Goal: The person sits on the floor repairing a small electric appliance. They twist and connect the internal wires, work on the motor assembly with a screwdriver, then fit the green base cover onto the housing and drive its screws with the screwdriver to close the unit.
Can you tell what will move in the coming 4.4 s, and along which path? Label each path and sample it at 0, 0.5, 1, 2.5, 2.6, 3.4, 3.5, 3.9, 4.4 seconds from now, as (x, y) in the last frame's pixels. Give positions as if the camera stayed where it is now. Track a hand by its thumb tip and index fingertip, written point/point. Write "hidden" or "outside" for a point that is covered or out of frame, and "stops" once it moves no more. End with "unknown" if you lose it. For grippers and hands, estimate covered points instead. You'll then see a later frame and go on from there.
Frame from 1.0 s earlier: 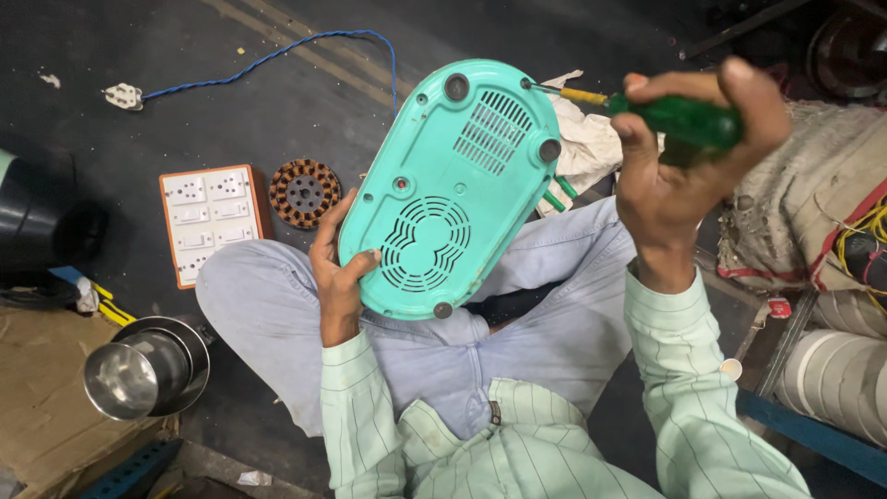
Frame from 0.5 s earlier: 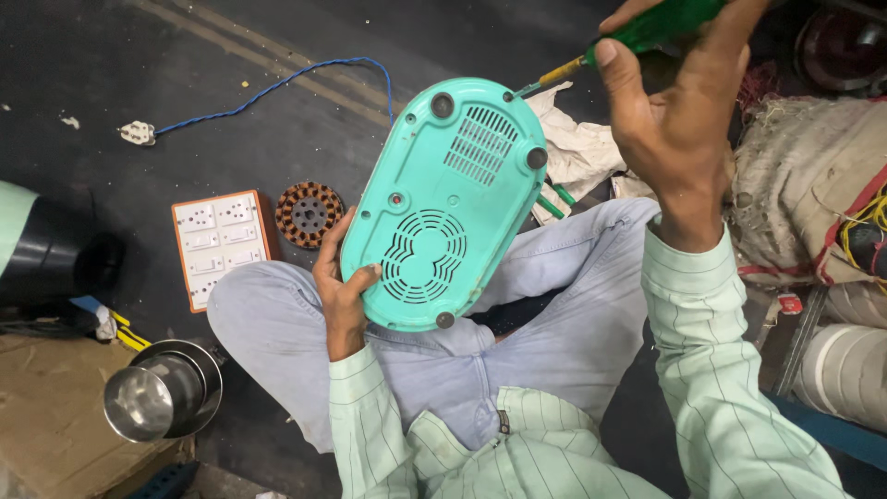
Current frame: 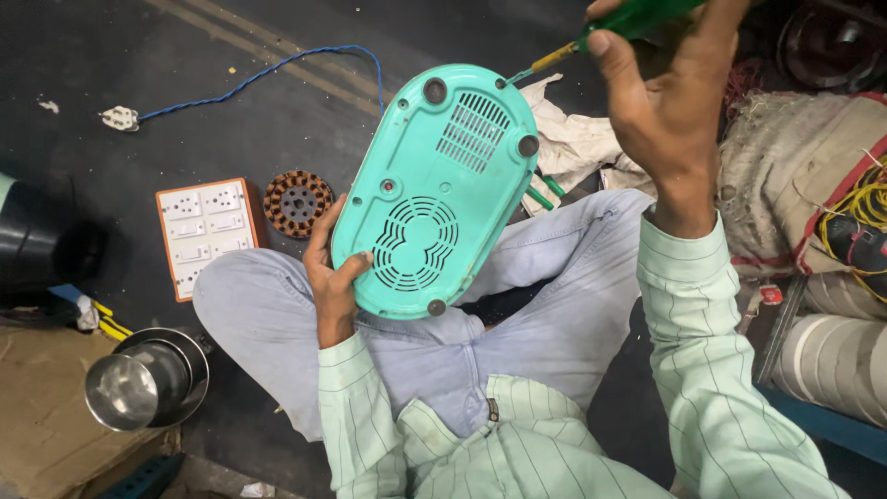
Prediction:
small appliance with green base cover: (434, 191) (437, 192) (442, 196) (451, 204) stops
green-handled screwdriver: (610, 26) (609, 33) (646, 39) (562, 90) (561, 90) (559, 93) (557, 101) (556, 109) (552, 120)
right hand: (604, 46)/outside (612, 64)/outside (616, 62)/(627, 30) (543, 116)/(545, 102) (542, 116)/(544, 103) (538, 112)/(545, 99) (538, 114)/(544, 100) (551, 113)/(542, 103) (556, 120)/(535, 105)

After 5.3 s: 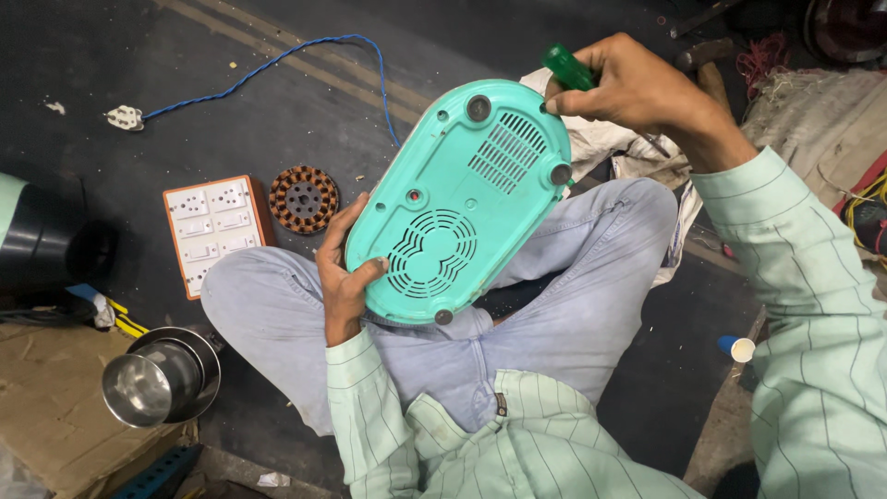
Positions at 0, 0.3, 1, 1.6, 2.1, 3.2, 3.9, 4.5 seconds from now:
small appliance with green base cover: (457, 202) (456, 199) (463, 219) stops
green-handled screwdriver: (570, 72) (591, 77) (482, 111) (473, 109) (475, 109) (475, 120) (477, 97) (494, 94)
left hand: (379, 269)/(363, 198) (376, 266)/(360, 199) (392, 272)/(379, 204) (395, 273)/(383, 206) stops
right hand: (555, 109)/(553, 105) (557, 103)/(558, 107) (482, 137)/(472, 120) (487, 130)/(482, 105) (496, 133)/(489, 114) (500, 136)/(483, 118) (487, 128)/(471, 91) (503, 113)/(476, 94)

